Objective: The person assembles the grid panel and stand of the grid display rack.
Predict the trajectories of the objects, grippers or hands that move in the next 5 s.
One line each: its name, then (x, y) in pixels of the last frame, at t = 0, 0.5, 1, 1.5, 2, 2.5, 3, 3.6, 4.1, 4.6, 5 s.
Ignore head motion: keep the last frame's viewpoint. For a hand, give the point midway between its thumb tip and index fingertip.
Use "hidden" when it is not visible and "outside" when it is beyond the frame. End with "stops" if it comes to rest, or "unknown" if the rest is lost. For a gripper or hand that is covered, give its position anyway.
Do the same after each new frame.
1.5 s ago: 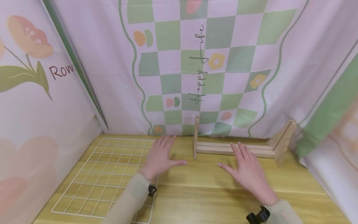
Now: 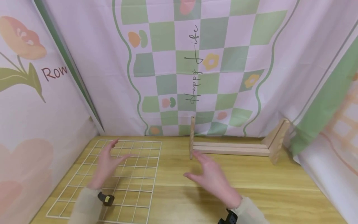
white wire grid panel: (113, 174) (113, 174) (113, 174) (113, 174) (114, 174) (124, 173) (134, 172) (133, 170) (135, 169) (136, 167) (137, 164)
left hand: (132, 147) (112, 151) (102, 157) (99, 162) (97, 162) (101, 162) (104, 164) (102, 161) (103, 159) (104, 156) (104, 154)
right hand: (196, 163) (179, 176) (165, 181) (160, 183) (161, 183) (170, 177) (179, 174) (181, 172) (185, 170) (186, 168) (188, 164)

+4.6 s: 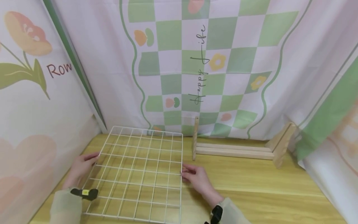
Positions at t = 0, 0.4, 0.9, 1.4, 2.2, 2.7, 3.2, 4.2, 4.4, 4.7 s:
white wire grid panel: (139, 167) (140, 164) (140, 157) (140, 150) (140, 142) (139, 141) (138, 142) (137, 143) stops
left hand: (106, 154) (107, 153) (107, 149) (104, 141) (100, 134) (96, 132) (100, 126) (129, 115) stops
right hand: (189, 170) (191, 165) (192, 157) (193, 150) (193, 145) (192, 146) (192, 146) (192, 148) (192, 148) (190, 150)

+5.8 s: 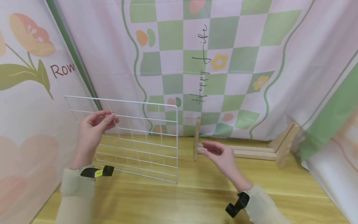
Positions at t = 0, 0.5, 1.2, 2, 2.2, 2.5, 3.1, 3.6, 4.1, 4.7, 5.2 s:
wooden rack stand: (239, 151) (239, 151) (239, 151) (239, 151) (239, 151) (238, 151) (228, 152) (218, 154) (210, 158) (200, 165) (195, 167)
right hand: (210, 147) (240, 139) (275, 146) (297, 138) (296, 135) (295, 135) (286, 135) (277, 138) (270, 142) (258, 147) (253, 148)

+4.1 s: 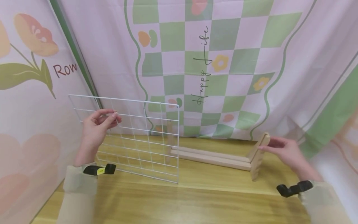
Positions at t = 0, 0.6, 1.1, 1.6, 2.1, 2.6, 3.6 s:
white wire grid panel: (130, 144) (130, 144) (131, 144) (142, 145) (157, 136) (163, 121) hidden
wooden rack stand: (211, 158) (200, 165) (195, 167) (192, 167) (192, 168) (190, 171) hidden
left hand: (124, 114) (125, 114) (125, 114) (136, 113) (148, 99) (160, 81) unknown
right hand: (270, 143) (259, 147) (253, 149) (249, 149) (248, 150) (247, 153) unknown

